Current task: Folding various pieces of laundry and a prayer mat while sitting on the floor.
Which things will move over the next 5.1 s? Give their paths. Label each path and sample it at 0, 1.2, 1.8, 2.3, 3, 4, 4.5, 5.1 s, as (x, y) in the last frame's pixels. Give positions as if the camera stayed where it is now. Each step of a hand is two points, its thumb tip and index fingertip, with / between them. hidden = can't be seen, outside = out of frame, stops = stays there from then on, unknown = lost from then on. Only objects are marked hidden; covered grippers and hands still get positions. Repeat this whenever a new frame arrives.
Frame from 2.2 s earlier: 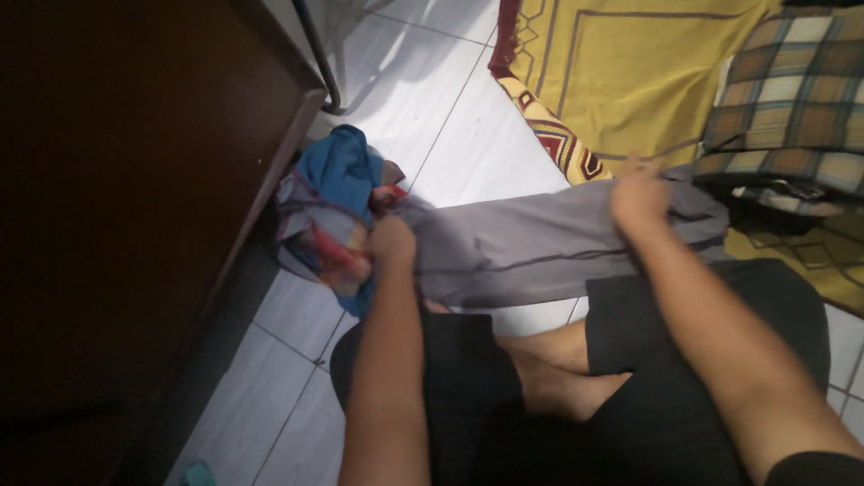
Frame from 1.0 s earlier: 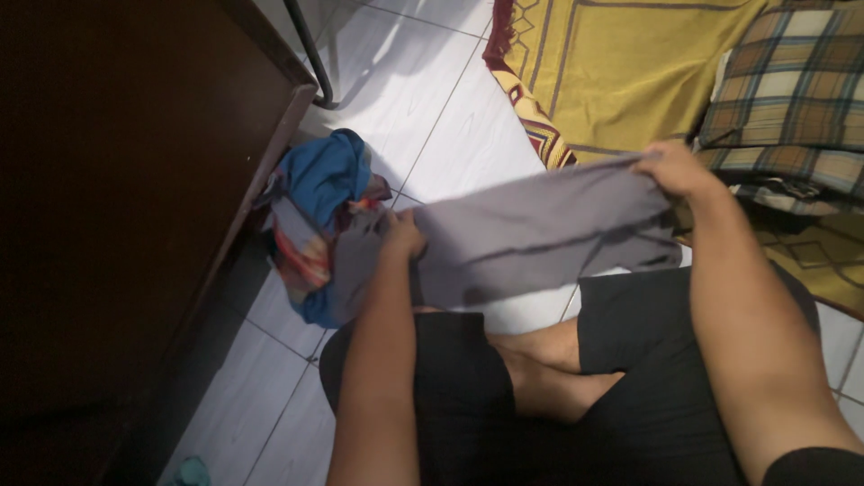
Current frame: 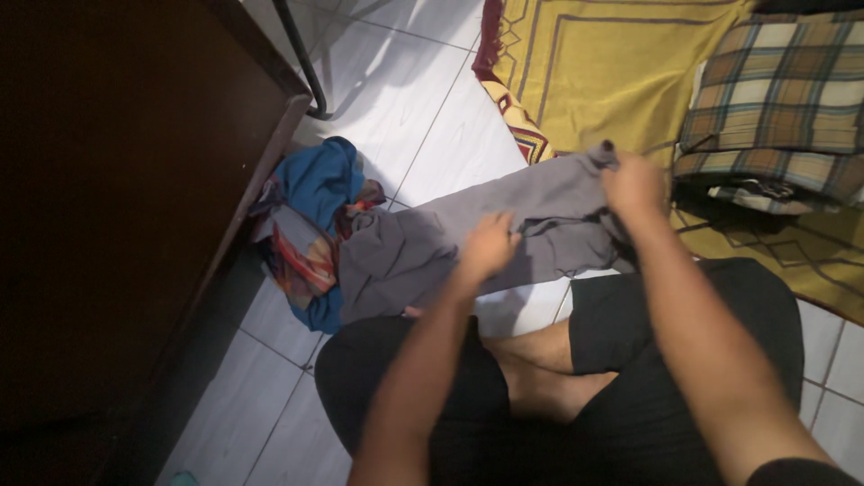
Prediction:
grey trousers: (486, 232) (460, 237) (460, 235) (456, 235) (444, 240) (454, 238) (446, 241) (439, 246)
left hand: (517, 242)/(506, 220) (530, 237)/(528, 231) (516, 213)/(499, 190) (496, 227)/(494, 209) (475, 208)/(468, 193) (542, 261)/(518, 264) (482, 235)/(478, 230) (492, 245)/(483, 229)
right hand: (604, 172)/(615, 164) (551, 222)/(553, 217) (568, 199)/(558, 195) (592, 242)/(594, 232) (519, 234)/(503, 206) (551, 245)/(546, 232) (557, 236)/(559, 228) (523, 224)/(544, 215)

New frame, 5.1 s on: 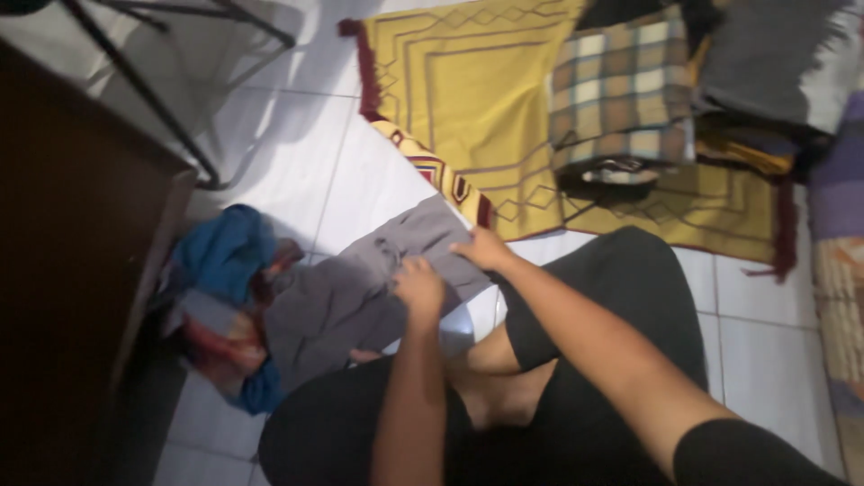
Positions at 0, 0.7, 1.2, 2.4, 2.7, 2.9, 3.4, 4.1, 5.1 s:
grey trousers: (378, 281) (417, 259) (403, 271) (428, 257) (446, 244) (452, 251) (452, 262) (439, 280) (604, 102)
left hand: (428, 270)/(417, 257) (445, 273)/(433, 252) (421, 239)/(428, 252) (436, 256)/(416, 236) (416, 234)/(426, 244) (422, 239)/(416, 238) (420, 249)/(387, 229) (426, 251)/(399, 239) (581, 121)/(527, 78)
right hand: (452, 246)/(471, 234) (490, 211)/(505, 189) (450, 264)/(442, 223) (460, 239)/(464, 224) (459, 247)/(453, 221) (434, 282)/(430, 259) (432, 281)/(424, 244) (427, 292)/(422, 251) (621, 112)/(660, 69)

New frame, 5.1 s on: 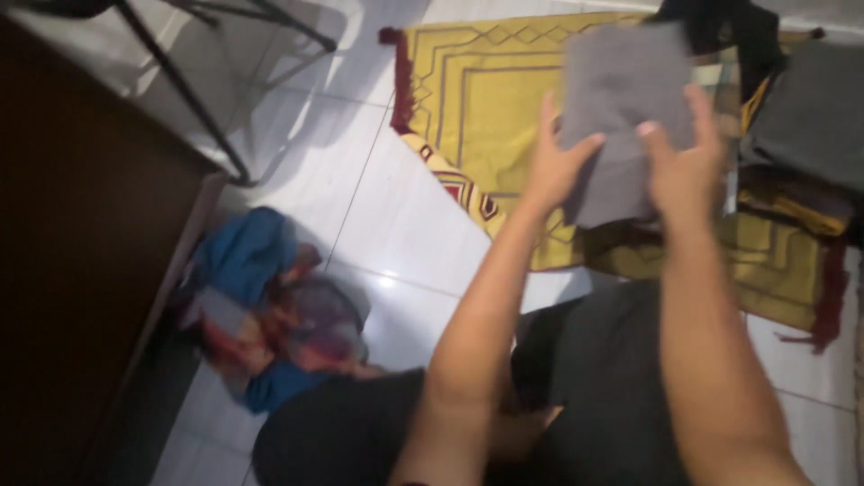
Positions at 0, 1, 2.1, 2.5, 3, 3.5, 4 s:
grey trousers: (626, 121) (679, 127) (424, 189) (410, 222) (412, 229) (406, 217) (421, 238)
folded plaid cloth: (724, 101) (686, 40) (485, 156) (434, 186) (395, 171) (331, 165) (443, 198)
left hand: (600, 140)/(548, 94) (661, 129)/(599, 133) (370, 194)/(399, 190) (392, 241)/(369, 240) (398, 234)/(385, 247) (374, 217)/(379, 205) (409, 250)/(410, 248)
right hand: (643, 133)/(687, 90) (719, 130)/(755, 131) (447, 172)/(444, 138) (444, 231)/(460, 205) (433, 226)/(448, 227) (462, 194)/(439, 197) (450, 231)/(439, 235)

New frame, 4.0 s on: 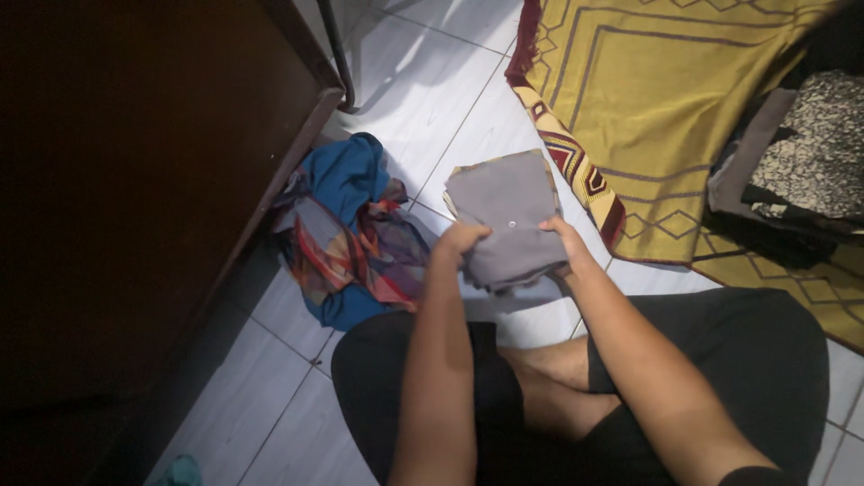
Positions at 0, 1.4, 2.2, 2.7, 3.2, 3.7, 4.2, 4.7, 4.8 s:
grey trousers: (506, 219) (432, 219) (415, 213) (418, 214) (413, 217) (421, 216) (430, 213) (424, 209) (424, 205)
folded plaid cloth: (547, 182) (484, 174) (443, 153) (443, 151) (441, 155) (444, 153) (458, 158) (464, 158) (469, 149)
yellow prayer mat: (668, 121) (683, 116) (666, 111) (658, 119) (653, 117) (654, 118) (654, 117) (703, 101) (703, 101)
left hand: (491, 229)/(490, 226) (499, 223)/(474, 204) (446, 198)/(437, 178) (451, 197)/(440, 180) (455, 200)/(445, 184) (464, 205)/(452, 184) (475, 206)/(472, 182) (505, 216)/(473, 184) (519, 197)/(486, 175)
right hand: (543, 219)/(527, 220) (537, 220)/(544, 208) (482, 231)/(486, 225) (490, 197)/(499, 197) (483, 211)/(493, 193) (493, 186)/(492, 185) (471, 225)/(465, 205) (542, 201)/(537, 192) (576, 193)/(573, 184)

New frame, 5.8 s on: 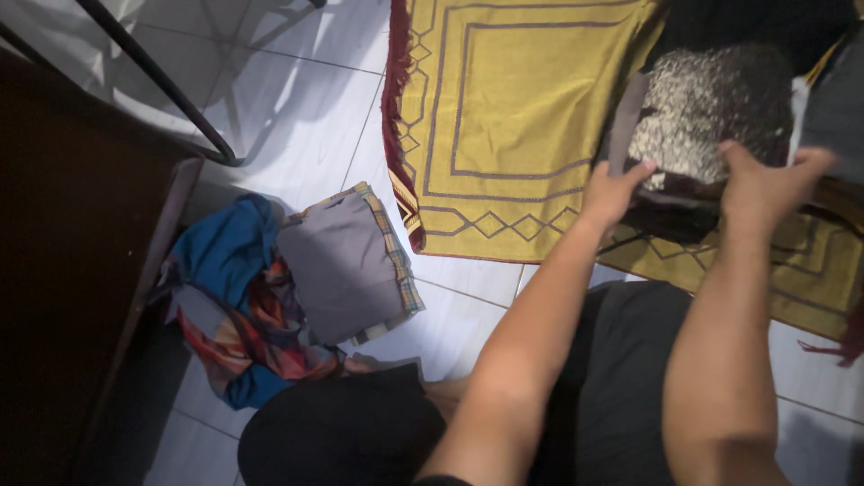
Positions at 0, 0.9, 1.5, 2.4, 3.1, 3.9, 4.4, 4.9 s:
folded speckled clothes bundle: (705, 124) (452, 164) (434, 226) stops
folded charcoal garment: hidden (679, 156) (679, 156) (679, 156) (693, 139) (516, 193) (292, 260) (328, 284)
left hand: (655, 164)/(636, 171) (376, 206)/(412, 198) (424, 245)/(398, 224) (452, 252)/(425, 226) (455, 254)/(428, 227) (473, 219)/(494, 209) (281, 257)/(300, 259) (319, 275)/(275, 254)
right hand: (732, 155)/(799, 149) (528, 172)/(518, 159) (484, 232)/(495, 194) (499, 209)/(525, 177) (676, 160)/(681, 139) (577, 215)/(575, 178) (366, 279)/(375, 222) (380, 286)/(376, 249)

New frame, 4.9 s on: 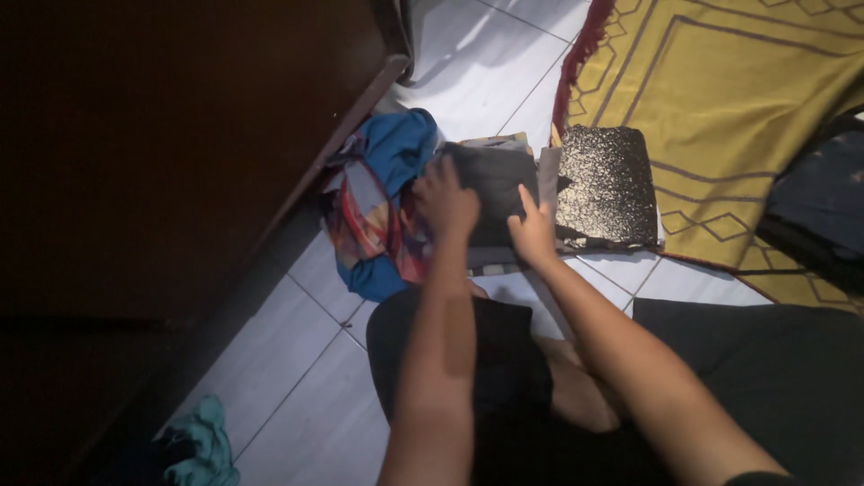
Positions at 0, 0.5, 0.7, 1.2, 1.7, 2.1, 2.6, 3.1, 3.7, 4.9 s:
navy patterned garment: (823, 189) (823, 189) (823, 189) outside outside outside outside outside (778, 109) (697, 96)
left hand: (466, 188)/(436, 157) (495, 183)/(470, 153) (513, 190)/(488, 167) (589, 239)/(590, 200) (591, 237)/(592, 201) (592, 235)/(593, 198) (592, 232)/(587, 199) (591, 226)/(581, 195) (558, 171)/(575, 169) (513, 175)/(545, 174)
right hand: (512, 219)/(520, 185) (489, 220)/(504, 178) (504, 226)/(510, 187) (778, 226)/(843, 172) (799, 224)/(857, 177) (862, 207)/outside (821, 186)/(833, 149) (813, 179)/(825, 140) (658, 184)/(658, 151) (662, 131)/(653, 119)

